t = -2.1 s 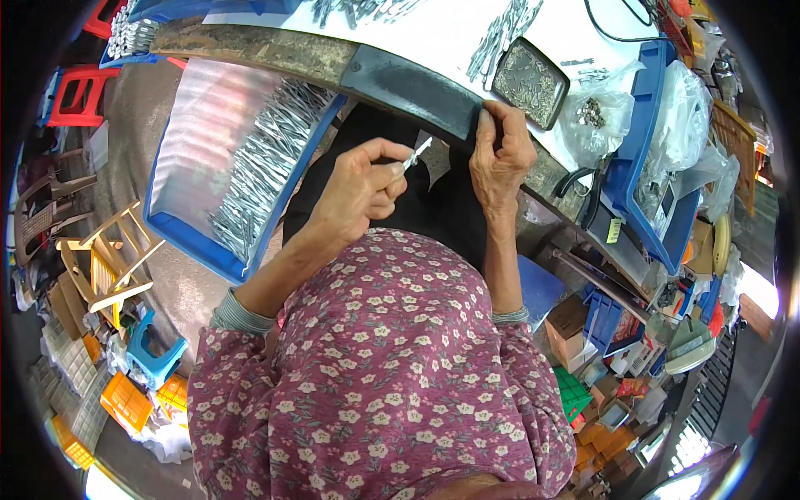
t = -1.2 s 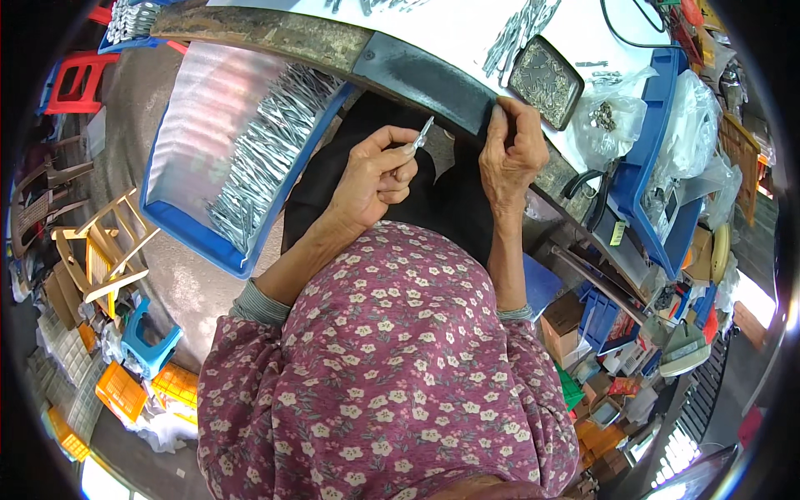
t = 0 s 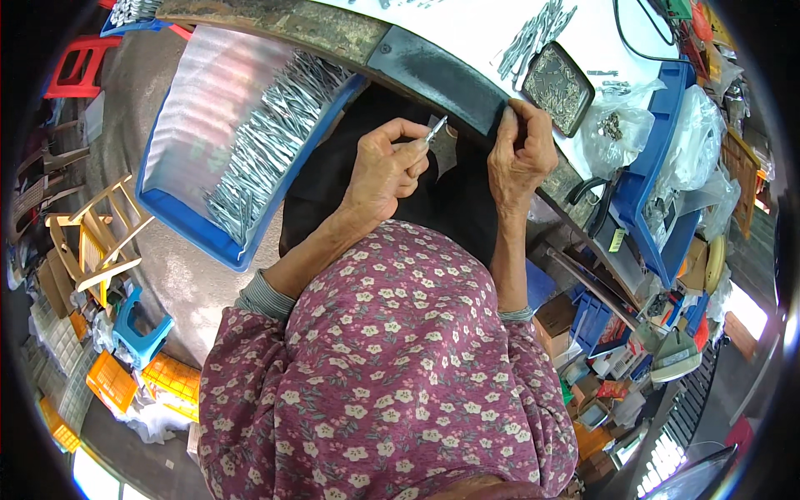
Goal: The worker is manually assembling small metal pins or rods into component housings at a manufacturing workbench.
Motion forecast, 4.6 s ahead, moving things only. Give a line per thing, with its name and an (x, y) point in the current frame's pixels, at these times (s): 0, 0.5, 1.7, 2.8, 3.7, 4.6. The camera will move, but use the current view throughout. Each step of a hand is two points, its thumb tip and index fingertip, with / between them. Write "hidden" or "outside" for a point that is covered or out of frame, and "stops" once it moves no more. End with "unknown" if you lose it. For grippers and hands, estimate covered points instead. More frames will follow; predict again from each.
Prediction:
slim silver metal clip: (434, 131) (434, 131) (520, 152) (475, 178) (477, 160) (479, 158)
left hand: (426, 140)/(431, 139) (429, 141)/(432, 139) (506, 157)/(510, 154) (472, 187)/(475, 179) (471, 177)/(471, 164) (473, 168)/(475, 156)

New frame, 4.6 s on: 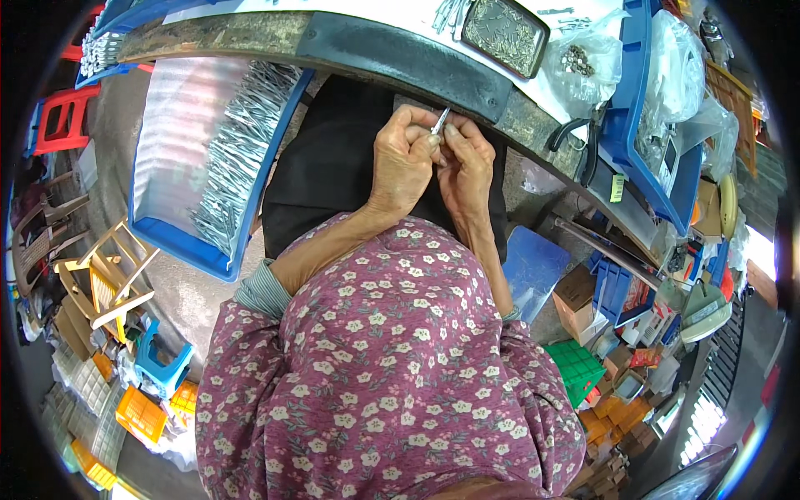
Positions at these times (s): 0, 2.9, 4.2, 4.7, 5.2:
left hand: (434, 134)/(433, 122) outside (473, 30)/(489, 28) (474, 33)/(477, 27) (472, 39)/(474, 35)
right hand: (453, 128)/(437, 120) (493, 36)/(496, 32) (516, 24)/(510, 24) (498, 30)/(501, 22) (488, 37)/(495, 32)

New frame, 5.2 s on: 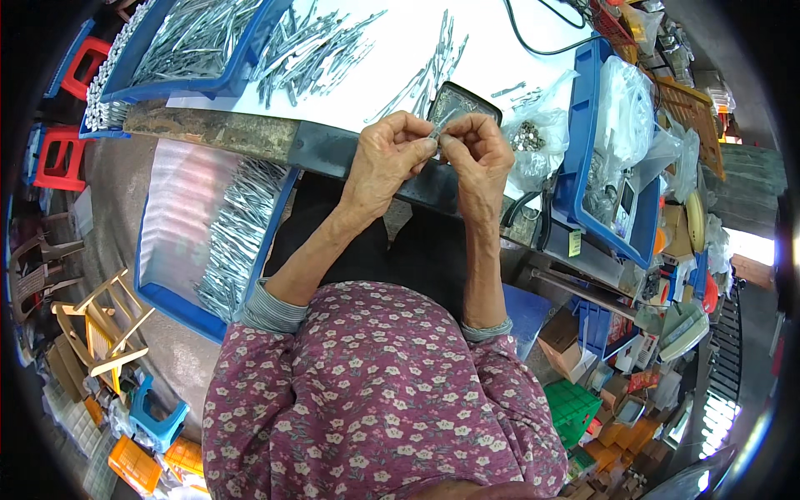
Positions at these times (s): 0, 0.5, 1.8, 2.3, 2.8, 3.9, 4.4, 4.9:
left hand: (433, 142)/(435, 136) (428, 138)/(430, 137) (427, 144)/(424, 145) (422, 136)/(419, 136) (417, 139)/(416, 140) stops

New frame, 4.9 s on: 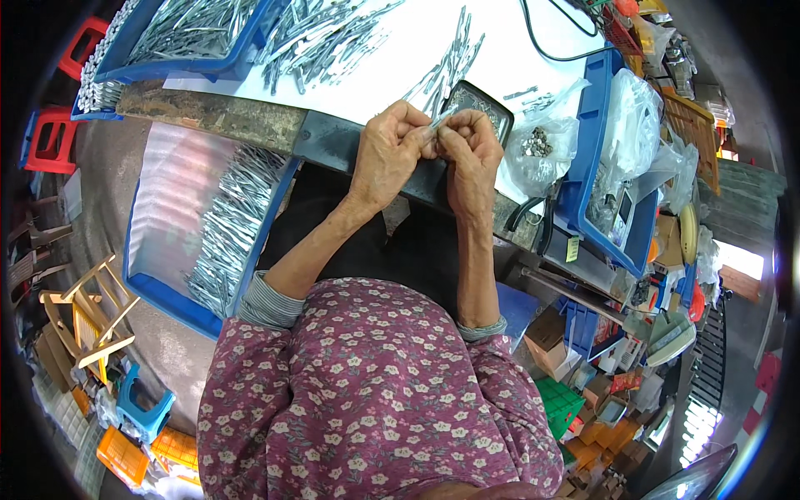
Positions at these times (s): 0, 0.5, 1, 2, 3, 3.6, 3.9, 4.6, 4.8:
left hand: (428, 131)/(428, 134) (433, 132)/(427, 136) (430, 131)/(426, 135) (426, 123)/(429, 131) (426, 133)/(427, 130) (431, 140)/(432, 136) (430, 144)/(431, 137) stops
right hand: (447, 131)/(452, 124) (449, 130)/(455, 128) (450, 130)/(455, 118) (449, 97)/(442, 118) (452, 127)/(448, 127) (447, 137)/(440, 139) (449, 141)/(441, 145) stops

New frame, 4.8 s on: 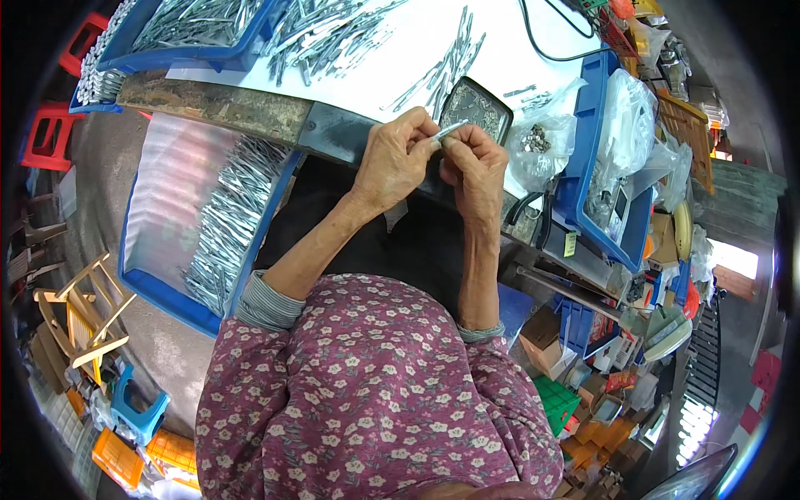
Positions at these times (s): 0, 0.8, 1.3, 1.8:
right hand: (451, 140)/(446, 145) (449, 138)/(447, 142) (456, 141)/(451, 145) (464, 132)/(451, 128)

